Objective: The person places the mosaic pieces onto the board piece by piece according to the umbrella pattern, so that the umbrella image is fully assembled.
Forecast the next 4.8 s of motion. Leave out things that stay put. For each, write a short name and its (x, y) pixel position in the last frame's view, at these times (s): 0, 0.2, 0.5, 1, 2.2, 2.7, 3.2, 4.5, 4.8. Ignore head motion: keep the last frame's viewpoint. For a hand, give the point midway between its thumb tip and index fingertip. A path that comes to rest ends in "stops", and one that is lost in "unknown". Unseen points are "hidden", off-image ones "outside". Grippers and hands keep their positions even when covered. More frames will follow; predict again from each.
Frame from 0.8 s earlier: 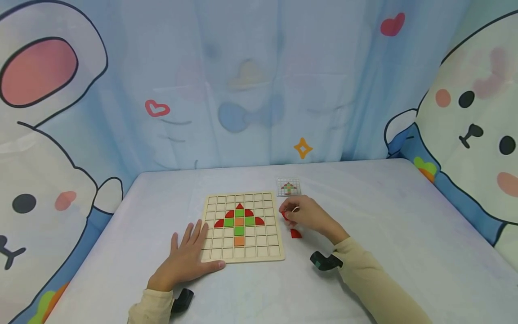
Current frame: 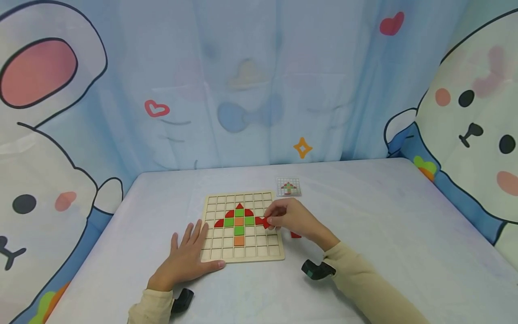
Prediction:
red quarter-circle mosaic piece: (266, 222) (258, 228) (247, 238) (240, 250) stops
red quarter-circle mosaic piece: (295, 235) (295, 235) (295, 235) (295, 235) (295, 235) (295, 233) (295, 231) (274, 217) (264, 223)
right hand: (280, 218) (274, 223) (263, 233) (256, 245) (260, 240) (295, 228) (311, 232) (287, 213) (276, 218)

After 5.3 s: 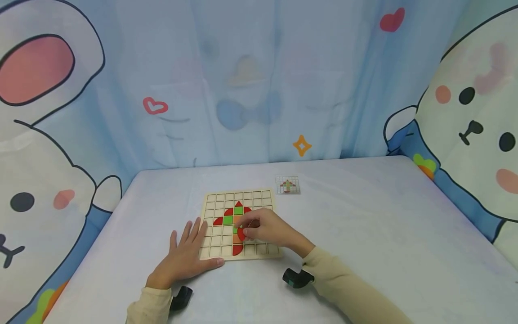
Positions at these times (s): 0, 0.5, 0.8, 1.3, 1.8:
red quarter-circle mosaic piece: (241, 234) (228, 244) (228, 249) (227, 251) hidden
right hand: (255, 228) (241, 238) (240, 242) (238, 247) unknown

